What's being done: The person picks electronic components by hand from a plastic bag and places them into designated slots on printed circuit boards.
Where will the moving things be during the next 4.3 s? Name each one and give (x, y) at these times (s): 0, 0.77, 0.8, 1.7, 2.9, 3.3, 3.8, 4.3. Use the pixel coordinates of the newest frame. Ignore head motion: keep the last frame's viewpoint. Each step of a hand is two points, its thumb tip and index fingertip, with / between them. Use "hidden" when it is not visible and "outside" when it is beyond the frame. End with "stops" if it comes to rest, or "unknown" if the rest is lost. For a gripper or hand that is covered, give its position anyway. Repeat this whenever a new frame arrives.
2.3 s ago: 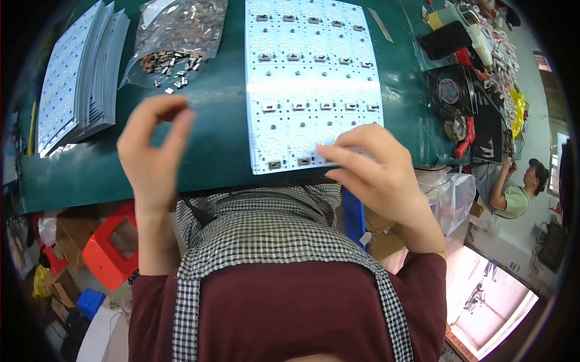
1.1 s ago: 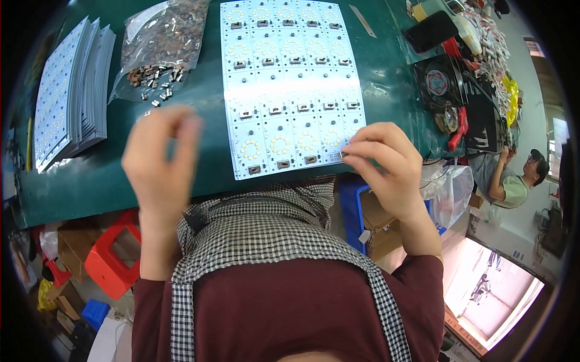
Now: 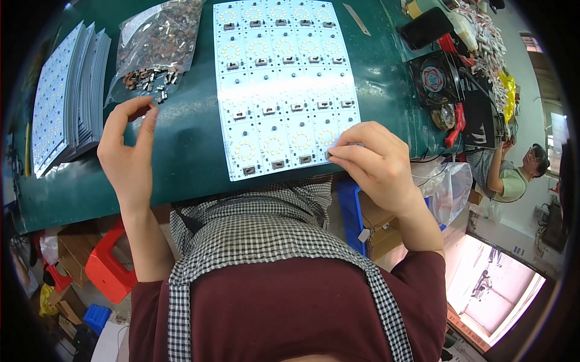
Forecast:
small slide switch component: (150, 108) hidden hidden (348, 153) stops
left hand: (149, 113)/(145, 102) (302, 201)/(339, 171) (303, 205)/(341, 178) (152, 105)/(141, 90) (155, 103)/(148, 92) (247, 195)/(214, 92) unknown
right hand: (339, 159)/(340, 151) (320, 200)/(312, 169) (320, 208)/(312, 173) (355, 154)/(355, 147) (355, 164)/(355, 132) (335, 171)/(359, 93) (338, 162)/(360, 92) (338, 161)/(361, 93)

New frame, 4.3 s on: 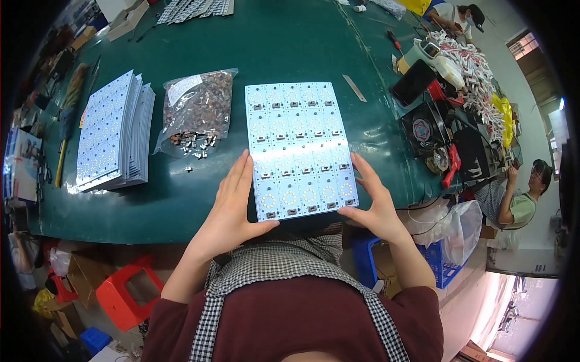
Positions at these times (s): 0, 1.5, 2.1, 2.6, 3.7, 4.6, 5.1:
light blue LED circuit board panel: (299, 148) (284, 27) (275, 52) (273, 54) (274, 56) (273, 57) (290, 43)
left hand: (273, 223)/(249, 155) (257, 67)/(250, 27) (251, 86)/(255, 56) (248, 89)/(241, 61) (236, 62)/(231, 64) (239, 64)/(238, 58) (255, 38)/(257, 37)
right hand: (341, 211)/(356, 155) (314, 65)/(329, 26) (294, 82)/(307, 47) (293, 83)/(306, 50) (307, 63)/(312, 53) (301, 50)/(301, 51) (318, 46)/(317, 39)

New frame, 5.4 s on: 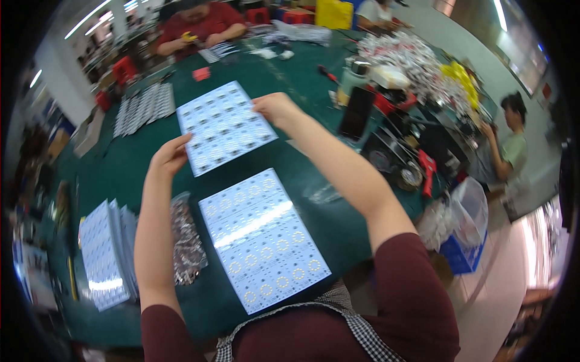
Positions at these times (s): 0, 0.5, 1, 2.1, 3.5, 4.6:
light blue LED circuit board panel: (225, 126) (237, 128) (236, 129) (228, 126) (223, 131) (209, 126)
left hand: (189, 135)/(193, 133) (196, 139)/(196, 136) (195, 140)/(194, 137) (184, 136)/(187, 133) (184, 135)/(186, 132) (172, 133)/(175, 129)
right hand: (247, 109)/(245, 104) (254, 86)/(261, 91) (248, 87)/(253, 94) (226, 101)/(206, 99) (244, 125)/(227, 129) (272, 135)/(267, 124)

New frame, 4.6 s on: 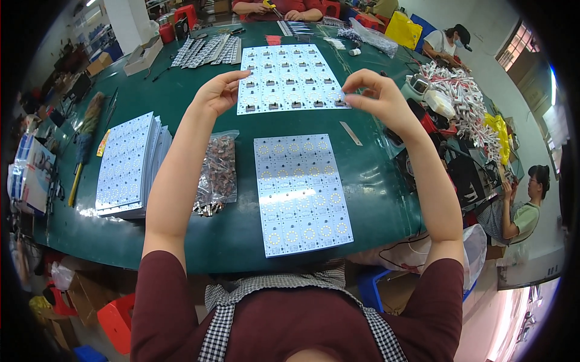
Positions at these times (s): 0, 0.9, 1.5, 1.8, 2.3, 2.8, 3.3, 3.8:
light blue LED circuit board panel: (289, 78) (293, 78) (223, 72) (194, 76) (163, 91) (155, 97) (168, 88) (206, 52)
thin tape roll ring: hidden hidden hidden hidden hidden (425, 93) (322, 72) (238, 102)
left hand: (247, 73)/(249, 72) (248, 70)/(253, 71) (186, 76)/(195, 78) (162, 85)/(170, 83) (131, 107)/(138, 103) (125, 113)/(133, 109) (130, 104)/(134, 102) (174, 59)/(174, 60)
right hand: (346, 102)/(344, 93) (343, 99)/(349, 104) (464, 106)/(458, 105) (476, 120)/(472, 118) (418, 105)/(415, 101) (430, 92)/(429, 94) (330, 77)/(332, 77) (250, 95)/(251, 95)

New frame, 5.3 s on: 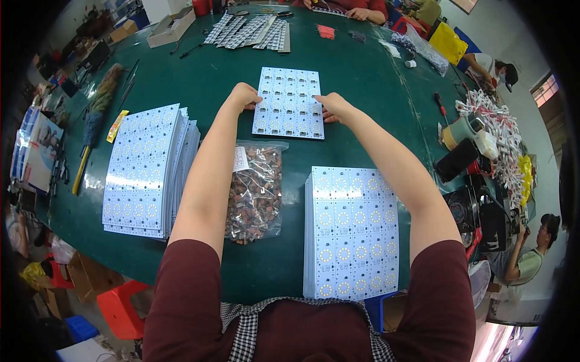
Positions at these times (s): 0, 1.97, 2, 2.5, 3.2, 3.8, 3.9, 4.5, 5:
left hand: (263, 99)/(260, 96) (258, 104)/(258, 93) (258, 104)/(259, 93) (255, 105)/(255, 93) (255, 108)/(256, 96) (253, 108)/(255, 96) stops
right hand: (311, 96)/(316, 103) (320, 99)/(319, 99) (320, 100)/(320, 104) (317, 100)/(315, 104) (321, 110)/(317, 109) (320, 113)/(315, 111) (320, 113)/(315, 111) (318, 115)/(314, 103) (322, 102)/(315, 94)

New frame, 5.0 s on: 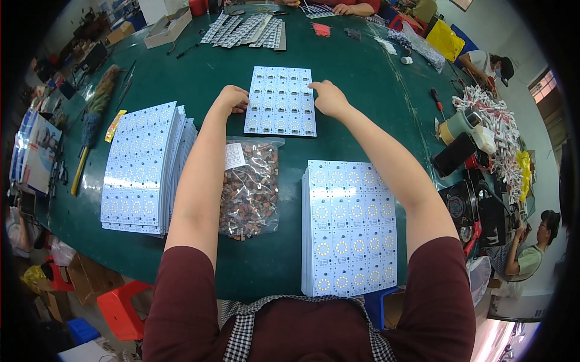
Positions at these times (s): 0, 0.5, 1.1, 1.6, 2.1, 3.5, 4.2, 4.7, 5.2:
light blue LED circuit board panel: (281, 100) (282, 101) (282, 121) stops
small slide switch component: hidden hidden hidden hidden (254, 237) (313, 257) (320, 261) (323, 183) (320, 186)
left hand: (248, 102)/(249, 94) (249, 106)/(251, 98) (265, 156)/(249, 143) (239, 208)/(230, 195) (253, 242)/(249, 233) (312, 260)/(307, 253) (313, 269)/(314, 261) (258, 250)/(253, 242) (262, 247)/(257, 242)
right hand: (319, 100)/(311, 92) (327, 96)/(315, 80) (411, 218)/(409, 194) (422, 241)/(421, 218) (420, 258)/(420, 233) (325, 258)/(319, 242) (323, 266)/(323, 257) (331, 184)/(329, 181) (330, 185)/(325, 181)

